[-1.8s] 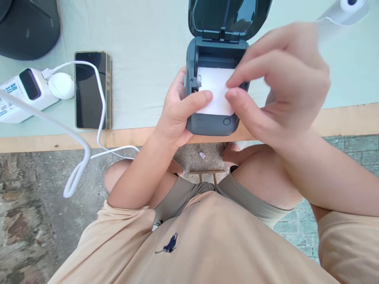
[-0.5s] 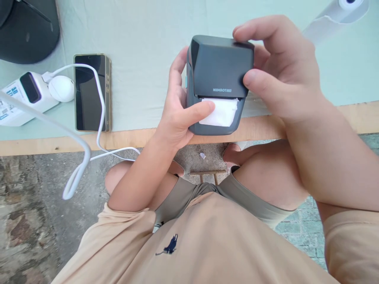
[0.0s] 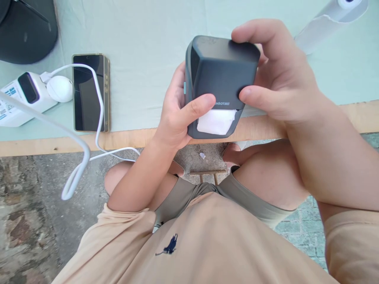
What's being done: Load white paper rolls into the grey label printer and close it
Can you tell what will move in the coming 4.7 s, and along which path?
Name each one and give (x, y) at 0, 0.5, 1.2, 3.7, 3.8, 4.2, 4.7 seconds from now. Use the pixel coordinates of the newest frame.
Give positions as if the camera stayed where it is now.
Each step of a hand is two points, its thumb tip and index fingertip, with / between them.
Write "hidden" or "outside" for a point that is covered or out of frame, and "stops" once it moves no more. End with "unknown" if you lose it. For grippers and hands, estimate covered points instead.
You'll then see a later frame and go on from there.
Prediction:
white paper roll with wide black core: (216, 121) (218, 118) (221, 92) (255, 47) stops
white paper roll with narrow core: (329, 24) (329, 24) hidden hidden hidden (237, 68) (216, 90)
left hand: (213, 94)/(209, 56) (186, 67)/(223, 61) (194, 67)/(217, 67) (191, 71)/(211, 65) (192, 71)/(212, 66) (201, 74)/(215, 69) (191, 66)/(209, 70)
right hand: (243, 96)/(234, 38) (250, 83)/(231, 41) unknown

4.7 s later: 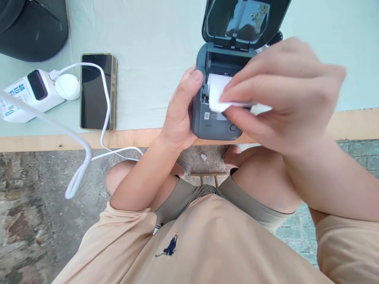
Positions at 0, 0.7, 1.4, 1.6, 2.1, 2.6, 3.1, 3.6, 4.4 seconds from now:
white paper roll with wide black core: (276, 39) (221, 92) (228, 98) (229, 98) (227, 118) (227, 120) (227, 123) (228, 125) (225, 103)
white paper roll with narrow core: (224, 92) (221, 91) (229, 97) (230, 98) (228, 118) (228, 120) (229, 124) (235, 125) (230, 105)
left hand: (201, 67)/(220, 71) (214, 84)/(207, 60) (223, 107)/(211, 52) (224, 113)/(210, 54) (225, 117)/(203, 50) (208, 87)/(209, 46) (221, 88)/(225, 63) (222, 93)/(224, 61) (194, 65)/(231, 64)
right hand: (234, 110)/(227, 104) (224, 113)/(235, 42) (239, 107)/outside (244, 101)/outside (239, 105)/(237, 78) (244, 97)/(233, 79) (242, 100)/(239, 61) (236, 108)/(246, 67) (255, 93)/(257, 58)

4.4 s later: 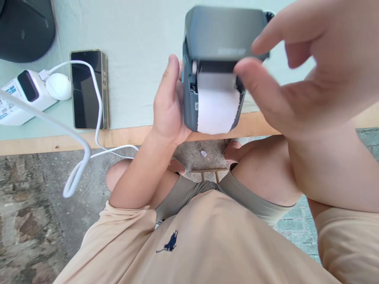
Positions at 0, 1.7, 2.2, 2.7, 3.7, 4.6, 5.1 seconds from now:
white paper roll with wide black core: (218, 96) (262, 33) (262, 33) (262, 33) (236, 64) (222, 90) (218, 91)
white paper roll with narrow core: (218, 96) (316, 11) (325, 5) outside stops
left hand: (181, 56)/(220, 53) (188, 60)/(219, 50) (186, 61)/(228, 60) (187, 61)/(224, 59) (208, 72)/(212, 55) (216, 98)/(203, 41) (210, 91)/(193, 44)
right hand: (246, 83)/(247, 45) (325, 5)/outside (339, 18)/outside (263, 63)/(267, 7) (241, 82)/(242, 61) unknown

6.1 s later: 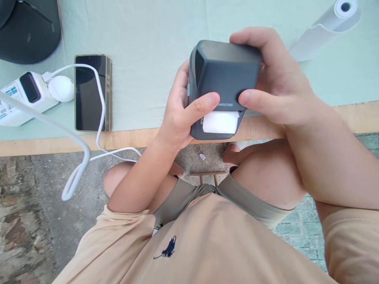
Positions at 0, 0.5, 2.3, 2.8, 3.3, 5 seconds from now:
white paper roll with wide black core: (221, 121) (221, 121) (228, 87) (228, 95) hidden (263, 54)
left hand: (215, 91)/(207, 58) (217, 88)/(213, 59) (197, 72)/(223, 61) (206, 79)/(217, 45) (194, 70)/(217, 61) (195, 70)/(213, 57)

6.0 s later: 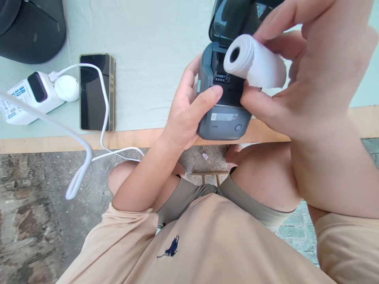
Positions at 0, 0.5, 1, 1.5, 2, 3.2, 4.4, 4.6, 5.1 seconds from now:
grey label printer: (225, 93) (226, 93) (228, 93) (228, 92) (234, 94) (232, 91) stops
white paper roll with narrow core: (272, 62) (230, 87) (230, 94) (234, 99) (239, 102) (236, 124) stops
left hand: (213, 85)/(220, 51) (211, 79)/(221, 45) (230, 99)/(214, 55) (231, 104)/(214, 54) (233, 117)/(218, 54) (230, 127)/(212, 47) (204, 89)/(218, 38) (197, 65)/(222, 39) (198, 68)/(217, 38)

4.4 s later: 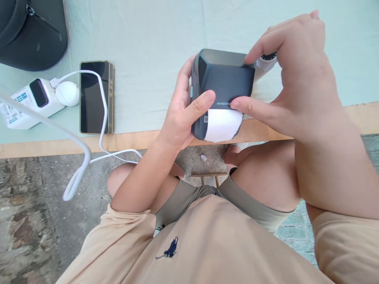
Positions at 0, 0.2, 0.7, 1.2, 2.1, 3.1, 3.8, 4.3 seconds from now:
white paper roll with narrow core: (224, 125) (224, 127) (223, 126) (221, 130) (226, 104) (367, 21) (310, 31) (310, 31)
left hand: (196, 93)/(207, 48) (188, 72)/(209, 49) (189, 74)/(204, 48) (188, 77)/(212, 58) (202, 82)/(218, 58) (196, 77)/(213, 61) (198, 80)/(208, 62) (199, 80)/(209, 62)
right hand: (234, 109)/(248, 64) (253, 87)/(254, 69) (231, 109)/(242, 71) (236, 115)/(239, 74) (256, 71)/(246, 61) outside (313, 48)/outside (251, 81)/(257, 44)

